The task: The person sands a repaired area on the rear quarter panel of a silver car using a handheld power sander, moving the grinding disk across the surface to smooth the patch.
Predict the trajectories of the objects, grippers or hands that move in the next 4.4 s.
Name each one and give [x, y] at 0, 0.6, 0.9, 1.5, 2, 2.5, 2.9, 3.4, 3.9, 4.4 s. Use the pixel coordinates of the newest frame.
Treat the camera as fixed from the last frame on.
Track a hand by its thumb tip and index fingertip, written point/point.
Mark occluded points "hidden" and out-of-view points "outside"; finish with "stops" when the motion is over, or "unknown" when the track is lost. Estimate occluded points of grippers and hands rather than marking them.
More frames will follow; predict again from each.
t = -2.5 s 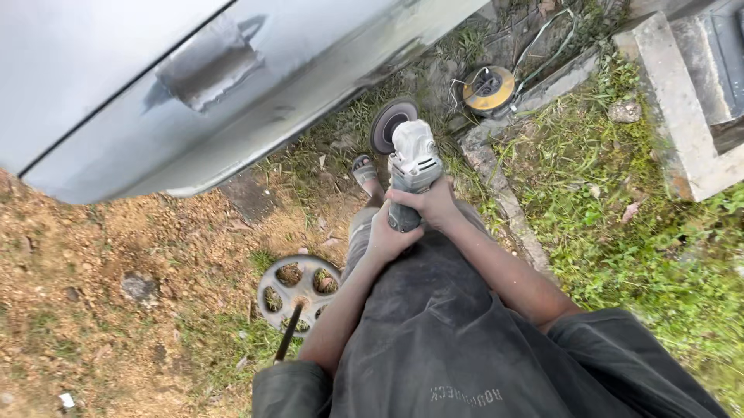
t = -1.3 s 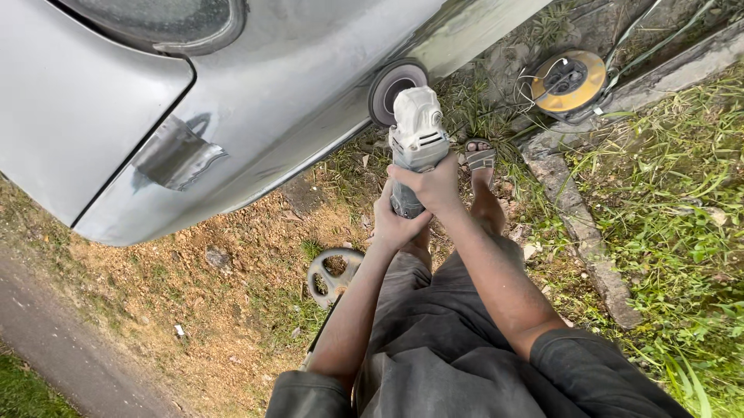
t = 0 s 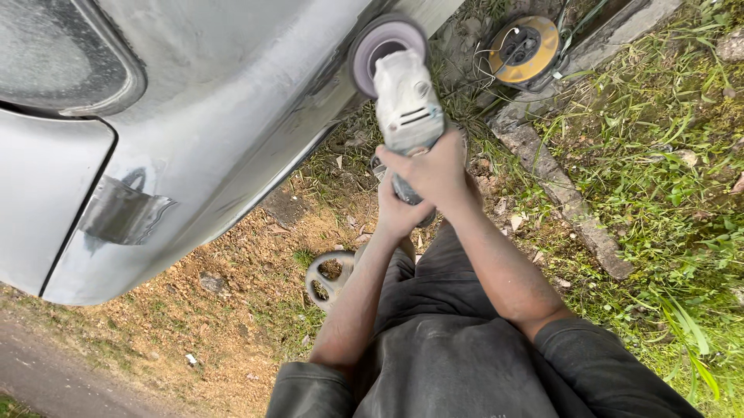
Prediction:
angle grinder with sanding disc: [408, 114] [423, 106] [455, 76] [434, 94] [467, 66] [482, 55] [466, 95] [462, 121] [374, 161] [372, 181]
left hand: [442, 192]/[421, 167] [452, 188]/[429, 160] [470, 164]/[450, 128] [461, 178]/[440, 155] [483, 163]/[461, 136] [492, 151]/[476, 116] [488, 187]/[466, 156] [477, 210]/[453, 175] [409, 232]/[390, 210] [399, 235]/[384, 209]
right hand: [379, 151]/[404, 119] [395, 142]/[414, 110] [417, 106]/[437, 91] [401, 132]/[422, 104] [432, 93]/[460, 70] [437, 86]/[461, 66] [422, 132]/[454, 105] [414, 160]/[454, 131] [392, 217]/[388, 189] outside

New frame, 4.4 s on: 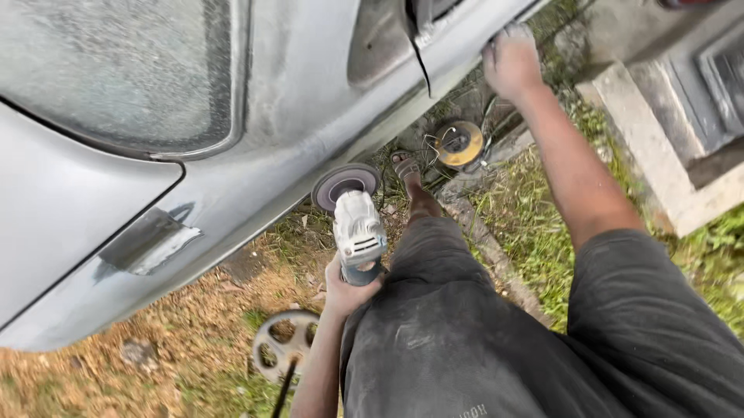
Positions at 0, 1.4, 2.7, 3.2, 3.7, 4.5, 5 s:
angle grinder with sanding disc: [358, 230] [386, 211] [384, 211] [370, 199] [367, 194] [352, 190] [351, 190]
left hand: [380, 274]/[367, 253] [423, 244]/[396, 236] [401, 262]/[374, 235] [373, 262]/[352, 226] [398, 241]/[376, 225] [392, 235]/[372, 221] [398, 229]/[377, 214]
right hand: [486, 43]/[492, 44] [519, 67]/[530, 55] [361, 246]/[369, 214] [348, 208]/[361, 194] [348, 226]/[365, 193] [348, 219]/[358, 195] [349, 204]/[361, 170]

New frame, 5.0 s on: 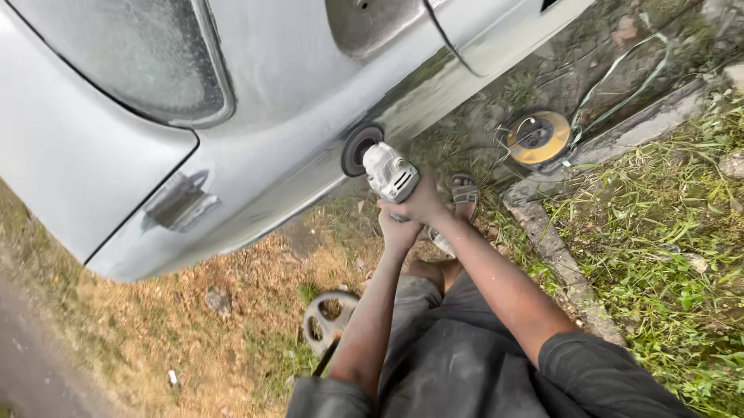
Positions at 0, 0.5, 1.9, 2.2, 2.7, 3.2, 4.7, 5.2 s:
angle grinder with sanding disc: [389, 173] [388, 152] [401, 160] [410, 157] [411, 154] [408, 156] [411, 157] [419, 152]
left hand: [438, 223]/[419, 204] [445, 209]/[428, 187] [464, 199]/[441, 182] [469, 199]/[445, 183] [466, 198]/[441, 183] stops
right hand: [379, 188]/[400, 152] [380, 195]/[392, 162] [405, 190]/[410, 157] [408, 195]/[413, 157] [407, 189]/[417, 155] [407, 191]/[413, 158] [406, 194]/[413, 155] [412, 186]/[418, 153]

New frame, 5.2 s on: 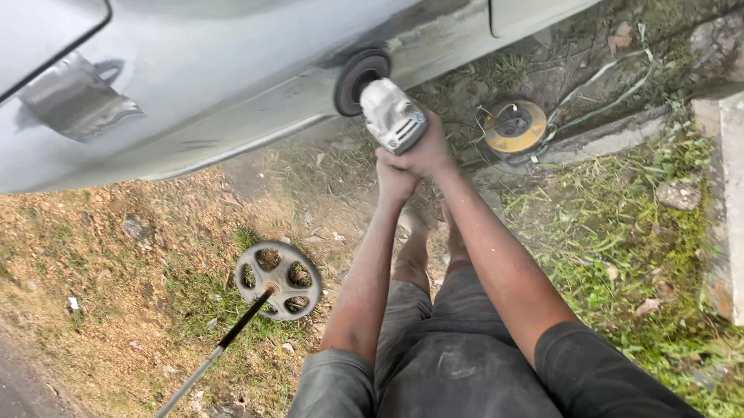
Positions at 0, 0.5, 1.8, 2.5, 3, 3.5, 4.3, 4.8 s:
angle grinder with sanding disc: [392, 116] [374, 125] [392, 203] [419, 229] [483, 302] [481, 307] [451, 215] [427, 206]
left hand: [427, 183]/[403, 160] [429, 187]/[405, 164] [427, 250]/[396, 218] [388, 386]/[381, 392] [300, 387]/[299, 373] [341, 384]/[339, 376] [365, 350]/[361, 346] [293, 321]/[295, 318]
right hand: [379, 153]/[392, 117] [368, 165]/[374, 123] [383, 249]/[396, 201] [397, 263]/[411, 218] [446, 306]/[470, 274] [448, 313]/[475, 285] [417, 220]/[432, 199] [395, 210]/[418, 188]

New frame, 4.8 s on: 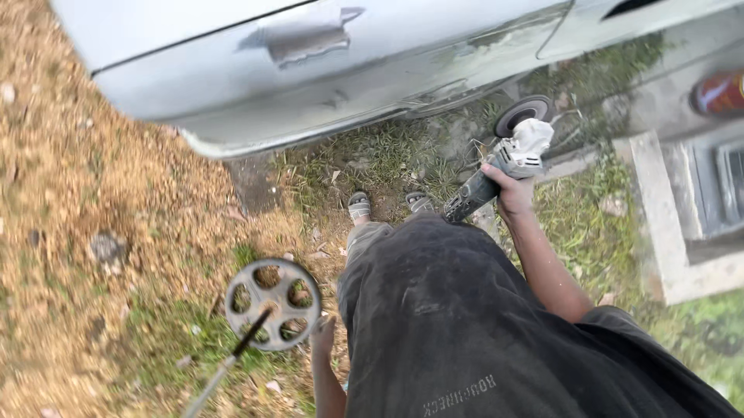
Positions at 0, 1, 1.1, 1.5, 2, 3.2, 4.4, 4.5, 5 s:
angle grinder with sanding disc: [508, 160] [441, 157] [443, 147] [445, 128] [450, 112] [460, 112] [456, 110] [460, 110] [454, 114]
left hand: [336, 311]/[331, 314] [426, 211]/[425, 189] [432, 199]/[428, 181] [447, 174]/[430, 157] [443, 165]/[430, 147] [454, 162]/[437, 144] stops
right hand: [483, 165]/[498, 150] [420, 161]/[443, 149] [427, 148]/[442, 144] [433, 128]/[447, 131] [441, 107]/[455, 105] [449, 106]/[457, 114] [438, 109]/[451, 108] [442, 108]/[453, 109] [431, 111]/[445, 112]

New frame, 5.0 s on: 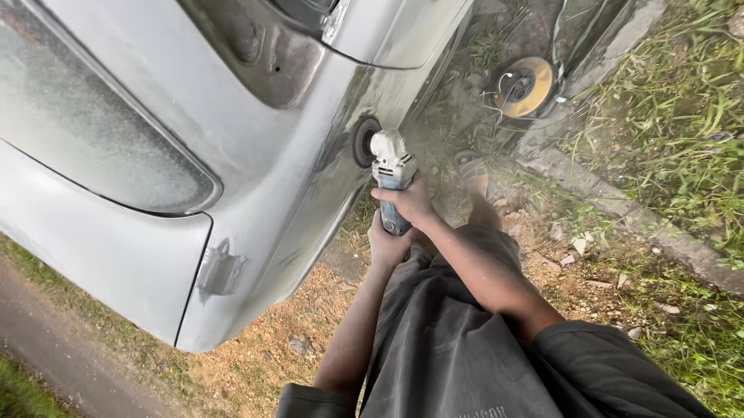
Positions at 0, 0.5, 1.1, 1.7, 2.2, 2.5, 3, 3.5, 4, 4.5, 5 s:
angle grinder with sanding disc: [391, 172] [392, 169] [384, 165] [391, 162] [391, 160] [391, 162] [387, 157] [389, 157] [388, 152] [390, 151] [394, 153]
left hand: [417, 227]/[396, 216] [415, 225]/[393, 214] [412, 218]/[389, 209] [413, 221]/[392, 209] [414, 219]/[392, 208] [418, 218]/[396, 209] [419, 210]/[394, 204] [418, 209]/[394, 204] [415, 209]/[391, 203] [414, 206]/[391, 199] [419, 210]/[397, 200]
right hand: [367, 193]/[387, 169] [368, 183]/[394, 159] [359, 187]/[382, 160] [370, 180]/[386, 160] [371, 180]/[387, 157] [365, 184]/[383, 158] [365, 176]/[382, 151] [368, 178]/[385, 155] [366, 172]/[386, 149] [365, 169]/[384, 149] [370, 174]/[392, 147]

